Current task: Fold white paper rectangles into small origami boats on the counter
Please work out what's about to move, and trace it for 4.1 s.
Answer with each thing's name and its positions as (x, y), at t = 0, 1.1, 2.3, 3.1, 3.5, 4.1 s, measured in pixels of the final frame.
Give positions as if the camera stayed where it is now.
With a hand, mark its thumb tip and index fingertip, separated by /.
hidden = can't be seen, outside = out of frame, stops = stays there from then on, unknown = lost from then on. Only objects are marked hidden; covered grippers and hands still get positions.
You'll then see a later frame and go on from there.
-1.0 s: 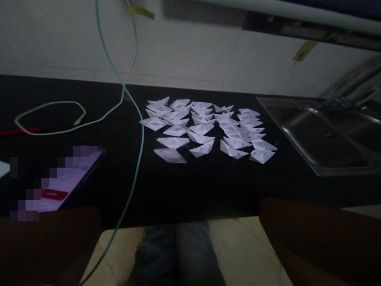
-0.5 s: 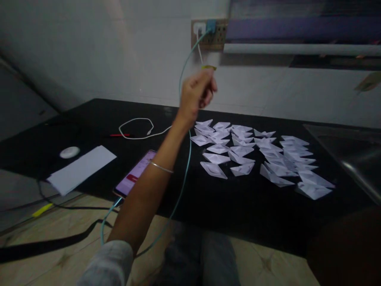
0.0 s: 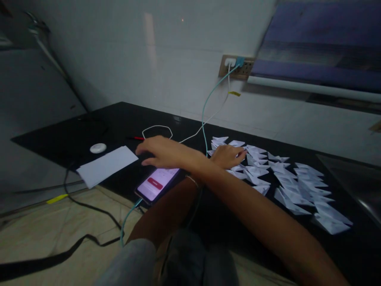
left hand: (246, 154)/(242, 158) (231, 143)/(234, 140) (136, 163)/(134, 159) (129, 167)/(132, 157) (129, 165)/(132, 157) (127, 164)/(131, 160)
right hand: (143, 163)/(138, 158) (240, 141)/(235, 134) (258, 145)/(252, 144) (256, 147)/(250, 145) stops

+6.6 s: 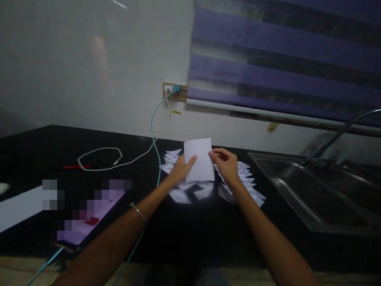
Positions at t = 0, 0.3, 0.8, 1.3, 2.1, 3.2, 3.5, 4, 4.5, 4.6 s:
stack of white paper sheets: (199, 160) (198, 160) (197, 159) (205, 165) (300, 233) (305, 243) stops
single white paper sheet: hidden hidden hidden hidden hidden (316, 214) (262, 164) (218, 146) (211, 153) (210, 153)
white origami boat: (180, 196) (180, 196) (180, 196) (180, 196) (180, 196) (180, 196) (180, 196) (181, 196) (189, 193) (190, 192)
right hand: (209, 153)/(210, 153) (206, 158)/(207, 155) (205, 158)/(205, 159) (218, 159)/(221, 169) (318, 227)/(313, 228) (343, 221)/(339, 215) (282, 166)/(277, 167) (230, 145)/(227, 150) (224, 151)/(220, 155) (223, 151)/(220, 155)

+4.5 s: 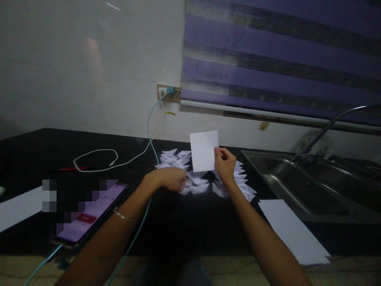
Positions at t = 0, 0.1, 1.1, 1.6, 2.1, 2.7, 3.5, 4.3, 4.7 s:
single white paper sheet: (205, 151) (204, 151) (192, 163) (190, 172) (191, 167) (192, 163) stops
left hand: (179, 188)/(179, 191) (180, 188)/(180, 190) (188, 154)/(188, 151) (192, 161)/(194, 170) (194, 171)/(195, 169) (196, 169)/(196, 165) (195, 166)/(196, 164) stops
right hand: (216, 149)/(213, 152) (216, 149)/(213, 153) (198, 160)/(198, 153) (197, 164)/(194, 160) (212, 151)/(206, 149) (198, 158)/(199, 159) (200, 156)/(200, 162) stops

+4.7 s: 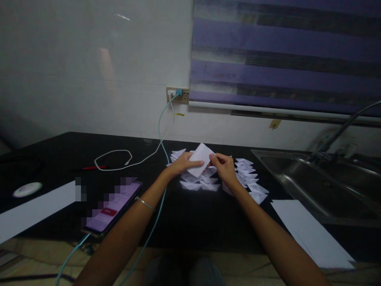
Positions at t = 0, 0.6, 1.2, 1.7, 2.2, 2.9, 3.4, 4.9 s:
single white paper sheet: (201, 160) (197, 167) (200, 167) (205, 164) (209, 162) (212, 159) (213, 159) (206, 162)
smartphone: (113, 207) (113, 207) (113, 207) (113, 207) (113, 207) (113, 207) (113, 207) (105, 212)
left hand: (204, 164)/(204, 163) (201, 155)/(201, 159) (198, 149)/(194, 162) (200, 155)/(197, 166) (203, 161)/(200, 168) (203, 163)/(199, 172) (204, 165)/(201, 169) (142, 190)/(149, 171)
right hand: (210, 155)/(208, 162) (206, 159)/(205, 166) (209, 156)/(210, 166) (212, 154)/(211, 161) (217, 152)/(214, 157) (221, 150)/(217, 155) (223, 149)/(219, 156) (217, 153)/(214, 160)

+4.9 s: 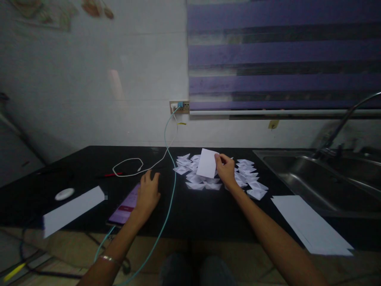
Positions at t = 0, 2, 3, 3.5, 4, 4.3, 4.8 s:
smartphone: (126, 207) (119, 203) stops
left hand: (154, 191)/(159, 175) (203, 163)/(205, 172) (202, 163)/(200, 158) (202, 159)/(199, 151) (203, 161)/(201, 155) (198, 159)/(201, 157) (198, 160)/(199, 159)
right hand: (216, 155)/(215, 162) (208, 165)/(204, 161) (206, 163)/(206, 166) (207, 160)/(210, 167) (205, 162)/(205, 163) stops

